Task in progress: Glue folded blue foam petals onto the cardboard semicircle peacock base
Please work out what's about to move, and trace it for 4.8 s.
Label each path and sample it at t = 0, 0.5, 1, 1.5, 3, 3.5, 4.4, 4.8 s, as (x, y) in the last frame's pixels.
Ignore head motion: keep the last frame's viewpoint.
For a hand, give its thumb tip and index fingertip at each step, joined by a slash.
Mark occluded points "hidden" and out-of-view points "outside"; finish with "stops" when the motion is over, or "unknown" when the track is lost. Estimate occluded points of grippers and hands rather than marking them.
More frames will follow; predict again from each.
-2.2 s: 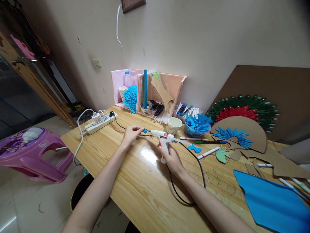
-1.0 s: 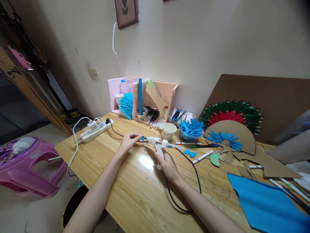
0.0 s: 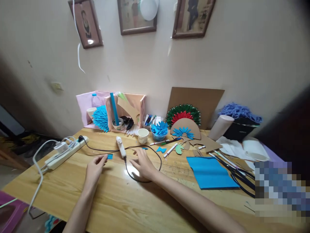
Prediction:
small blue foam piece: (110, 157) (175, 155) (177, 158) stops
left hand: (110, 153)/(109, 155) (174, 152)/(172, 156) (175, 155)/(173, 157) stops
right hand: (132, 159)/(132, 151) (182, 159)/(182, 155) (181, 161)/(180, 159) stops

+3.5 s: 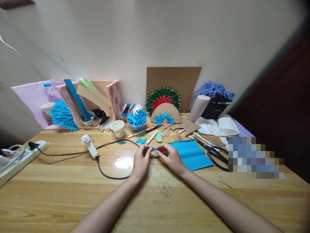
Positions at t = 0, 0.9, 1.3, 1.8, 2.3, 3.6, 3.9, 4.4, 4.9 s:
small blue foam piece: (154, 150) (153, 149) (153, 149) (154, 149) (154, 149) (180, 153) (187, 153) (189, 152) (185, 150)
left hand: (152, 148)/(153, 149) (151, 147)/(152, 150) (150, 146)/(151, 149) (151, 147)/(152, 151) (151, 147)/(152, 151) (182, 153)/(175, 155) (189, 150)/(184, 156) (191, 150)/(184, 157) (185, 147)/(182, 152)
right hand: (157, 151)/(156, 150) (158, 150)/(156, 151) (158, 150)/(157, 150) (158, 150)/(157, 150) (158, 151)/(157, 151) (268, 146)/(263, 134) (255, 145)/(250, 136) (257, 143)/(256, 138) (258, 141)/(254, 138)

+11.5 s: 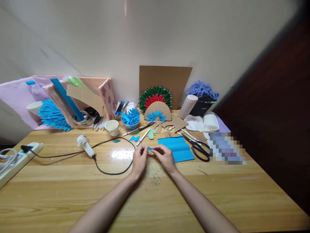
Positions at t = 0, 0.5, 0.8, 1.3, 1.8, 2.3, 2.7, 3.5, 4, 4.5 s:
small blue foam piece: (150, 149) (150, 149) (149, 149) (150, 148) (150, 148) (137, 148) (127, 139) hidden hidden (147, 136)
left hand: (148, 147)/(149, 151) (148, 147)/(149, 151) (148, 147)/(149, 150) (148, 146)/(149, 151) (148, 146)/(148, 150) (134, 146)/(134, 150) (125, 136)/(126, 141) (119, 139)/(119, 138) (137, 141)/(136, 139) (150, 140)/(146, 138)
right hand: (153, 150)/(152, 150) (154, 150)/(153, 151) (154, 149)/(152, 150) (155, 149)/(153, 150) (155, 149)/(153, 150) (159, 150)/(156, 152) (154, 156)/(153, 159) (154, 155)/(154, 160) (154, 155)/(155, 160) (158, 150)/(156, 150)

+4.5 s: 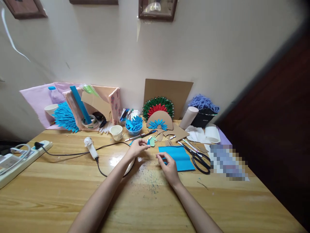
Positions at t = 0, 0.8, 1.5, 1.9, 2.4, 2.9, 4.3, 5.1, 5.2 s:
small blue foam piece: (149, 142) (160, 154) (159, 154) (158, 153) (159, 155) (159, 153) stops
left hand: (151, 147)/(148, 144) (162, 152)/(159, 153) (161, 155)/(160, 155) (160, 154)/(157, 156) (157, 151)/(156, 157) (161, 151)/(159, 154) (161, 151)/(159, 153) (164, 154)/(160, 159) (163, 154)/(160, 159)
right hand: (159, 156)/(156, 157) (161, 154)/(162, 152) (165, 155)/(161, 154) (164, 155)/(160, 154) (163, 158)/(158, 156) (162, 155)/(160, 153) (166, 152)/(163, 151) stops

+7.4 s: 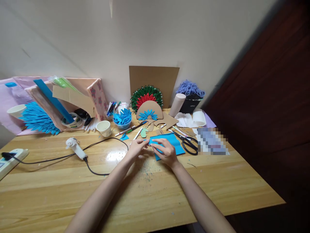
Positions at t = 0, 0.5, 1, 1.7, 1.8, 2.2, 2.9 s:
left hand: (151, 140)/(150, 146) (154, 144)/(153, 149) (154, 145)/(153, 149) (151, 143)/(150, 148) stops

